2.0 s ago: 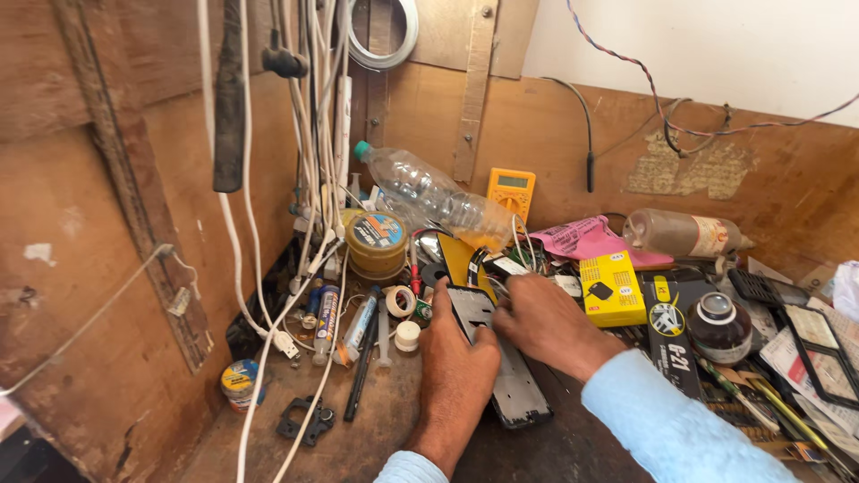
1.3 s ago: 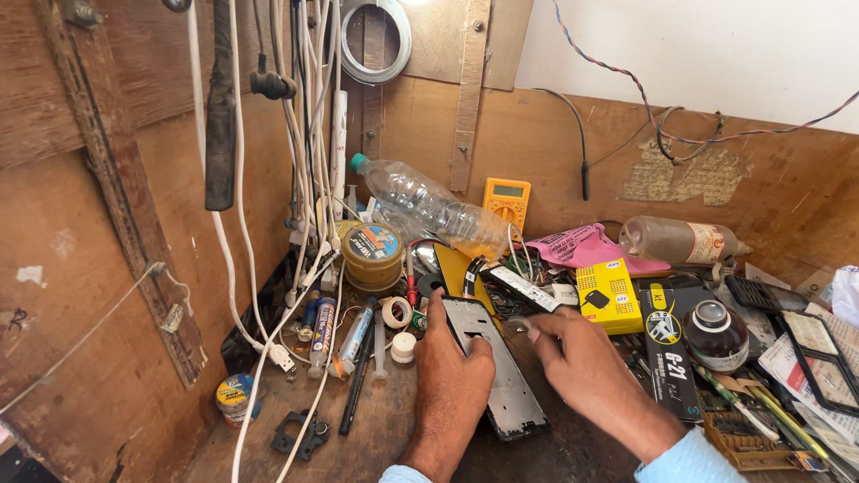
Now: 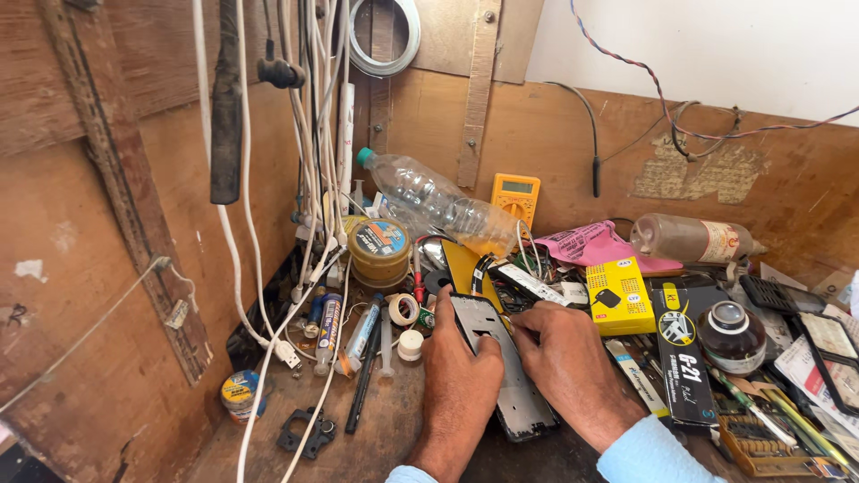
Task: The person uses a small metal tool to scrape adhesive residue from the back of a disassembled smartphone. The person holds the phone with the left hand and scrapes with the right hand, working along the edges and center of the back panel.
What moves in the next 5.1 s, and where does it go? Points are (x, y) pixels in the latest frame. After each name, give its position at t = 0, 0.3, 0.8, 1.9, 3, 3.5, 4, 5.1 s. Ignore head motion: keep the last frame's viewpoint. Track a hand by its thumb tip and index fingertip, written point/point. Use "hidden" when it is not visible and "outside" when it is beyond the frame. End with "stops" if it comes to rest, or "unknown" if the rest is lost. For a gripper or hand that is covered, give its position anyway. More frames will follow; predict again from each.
disassembled smartphone with grey panel: (503, 368) (530, 386) (529, 383) (523, 379) (463, 327) (497, 364) (512, 369) (499, 392)
small metal scraping tool: (510, 319) (543, 350) (546, 354) (540, 320) (599, 350) (608, 353) (594, 354) (581, 374)
left hand: (485, 339)/(445, 285) (511, 356)/(467, 295) (510, 355)/(467, 301) (504, 352)/(463, 296) (507, 296)/(454, 273) (535, 387)/(505, 305) (551, 383)/(515, 330) (544, 413)/(490, 355)
right hand: (514, 329)/(514, 320) (549, 362)/(545, 347) (553, 366)/(553, 358) (543, 329)/(544, 317) (595, 359)/(578, 375) (604, 354)/(580, 370) (592, 355)/(581, 366) (584, 383)/(582, 362)

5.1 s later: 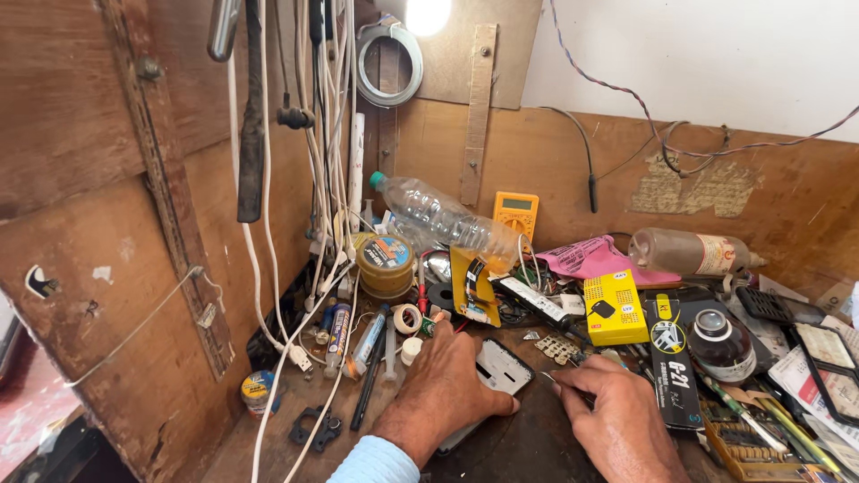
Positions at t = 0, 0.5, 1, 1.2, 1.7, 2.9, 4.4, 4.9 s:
small metal scraping tool: (556, 381) (556, 380) (559, 378) (560, 377) (560, 377) (552, 377) (530, 361) (521, 355)
left hand: (514, 414)/(469, 361) (516, 414)/(468, 357) (519, 412)/(472, 353) (519, 414)/(479, 357) (518, 413)/(475, 355) (514, 419)/(483, 364) stops
right hand: (557, 389)/(558, 370) (558, 391)/(555, 371) (563, 388)/(558, 369) (562, 387)/(557, 370) (569, 389)/(557, 367) (562, 392)/(549, 369) (535, 369)/(530, 359) (533, 367)/(522, 353)

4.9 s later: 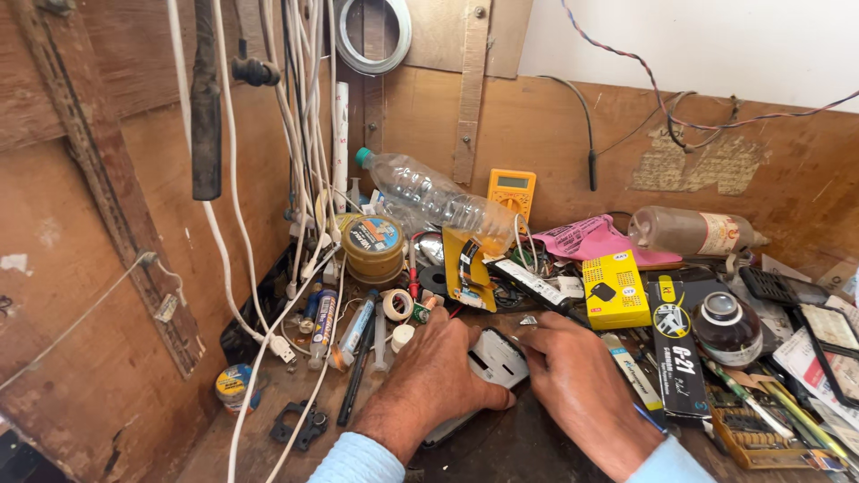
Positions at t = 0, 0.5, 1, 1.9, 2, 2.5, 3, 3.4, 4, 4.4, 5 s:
small metal scraping tool: (517, 341) (524, 346) (524, 347) (548, 339) (561, 355) (553, 374) (548, 371) stops
right hand: (529, 353)/(517, 339) (538, 361)/(521, 345) (532, 356)/(520, 342) (553, 346)/(550, 336) (565, 362)/(566, 351) (556, 385)/(553, 364) (553, 380)/(548, 364) stops

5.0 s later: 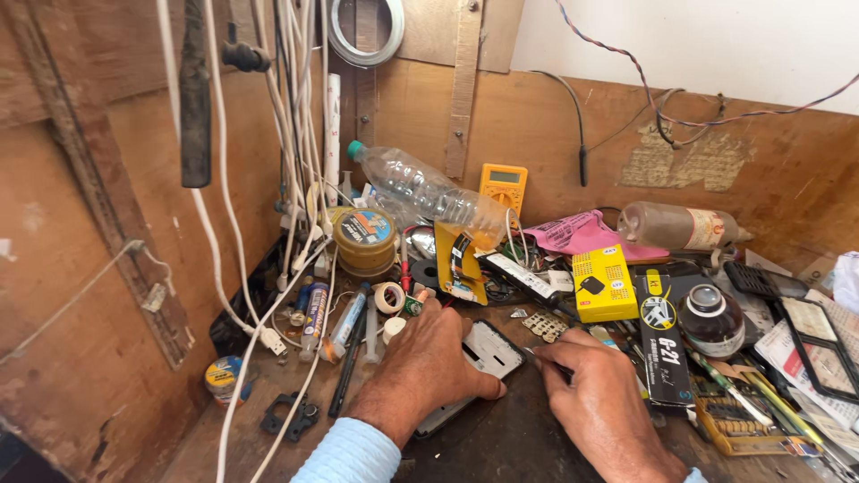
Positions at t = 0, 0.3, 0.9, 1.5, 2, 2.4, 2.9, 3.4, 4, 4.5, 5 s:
small metal scraping tool: (538, 357) (546, 362) (542, 359) (539, 357) (548, 364) (539, 356) (532, 349) (527, 346) (509, 333) (502, 327) (528, 335)
right hand: (548, 368)/(538, 352) (552, 372)/(545, 355) (549, 369)/(538, 350) (548, 369)/(536, 350) (553, 375)/(542, 354) (547, 368)/(534, 348) (535, 357)/(531, 348) (534, 357)/(522, 337) (516, 339)/(508, 327) (509, 334)/(493, 313) (535, 344)/(531, 331)

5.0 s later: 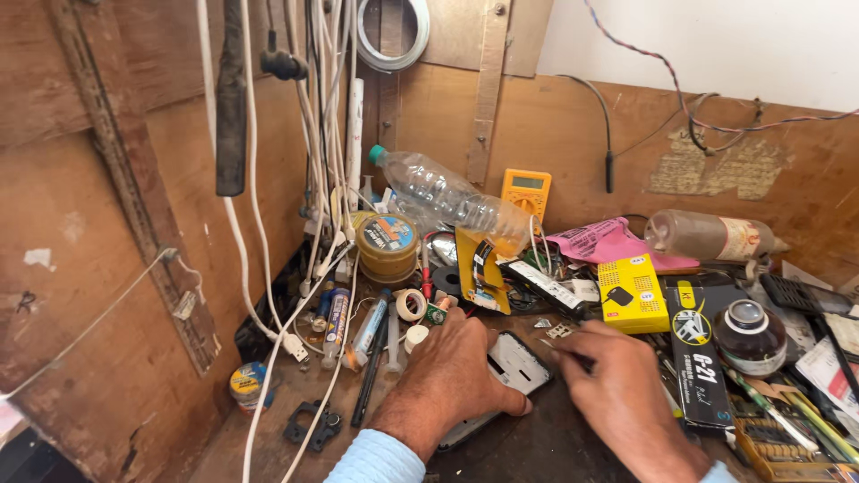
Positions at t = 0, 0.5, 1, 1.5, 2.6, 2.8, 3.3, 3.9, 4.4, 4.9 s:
small metal scraping tool: (554, 347) (574, 377) (567, 374) (563, 372) (571, 383) (565, 376) (568, 377) (576, 377) (563, 370) (559, 364)
right hand: (562, 356)/(557, 343) (578, 387)/(579, 370) (572, 384)/(567, 366) (571, 381)/(561, 362) (577, 395)/(573, 375) (579, 391)/(568, 373) (577, 392)/(568, 372) (580, 387)/(574, 367) (576, 386)/(561, 365) (566, 375)/(554, 361)

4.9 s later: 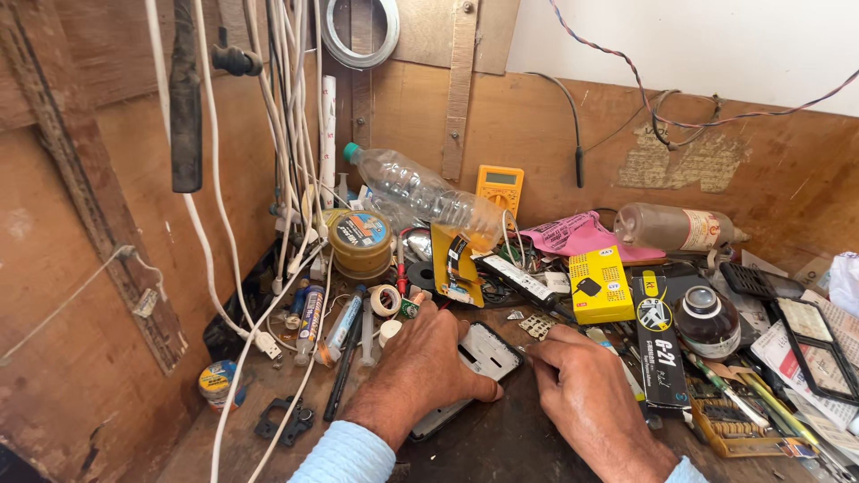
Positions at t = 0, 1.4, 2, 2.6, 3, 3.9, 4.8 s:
left hand: (493, 405)/(459, 347) (489, 394)/(461, 335) stops
right hand: (537, 363)/(526, 350) (551, 365)/(548, 350) (545, 366)/(538, 354) (546, 367)/(538, 349) (543, 363)/(540, 354) (538, 360)/(533, 349) (535, 352)/(530, 337)

